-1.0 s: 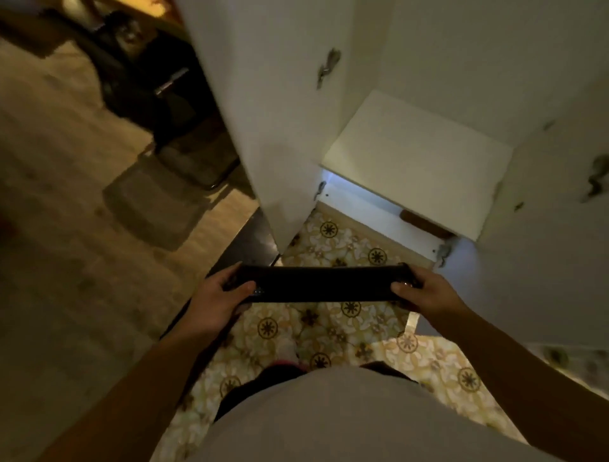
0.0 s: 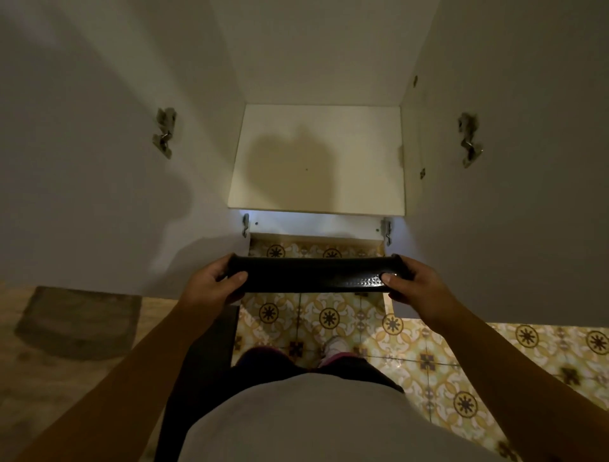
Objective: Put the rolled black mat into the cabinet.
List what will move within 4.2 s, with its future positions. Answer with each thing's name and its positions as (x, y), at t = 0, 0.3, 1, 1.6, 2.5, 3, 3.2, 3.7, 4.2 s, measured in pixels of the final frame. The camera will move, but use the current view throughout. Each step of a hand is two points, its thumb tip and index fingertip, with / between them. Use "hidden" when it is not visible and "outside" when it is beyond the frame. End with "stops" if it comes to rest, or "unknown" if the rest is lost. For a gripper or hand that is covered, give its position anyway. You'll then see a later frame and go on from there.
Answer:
rolled black mat: (318, 274) (318, 254) (304, 234) (296, 228) (293, 225) (285, 215) (273, 210) (269, 207) (267, 204)
left hand: (245, 274)/(249, 259) (252, 255)/(256, 238) (262, 233)/(260, 222) (269, 229)/(265, 219) (271, 232)/(265, 221) (274, 234)/(265, 229) (274, 231)/(263, 231) (271, 228)/(262, 227) (272, 228)/(262, 225)
right hand: (384, 277)/(381, 263) (381, 258)/(380, 243) (339, 237)/(349, 229) (321, 229)/(328, 217) (308, 225)/(317, 227) (281, 217)/(295, 209) (268, 222)/(278, 211) (265, 224)/(274, 211) (265, 223)/(273, 210)

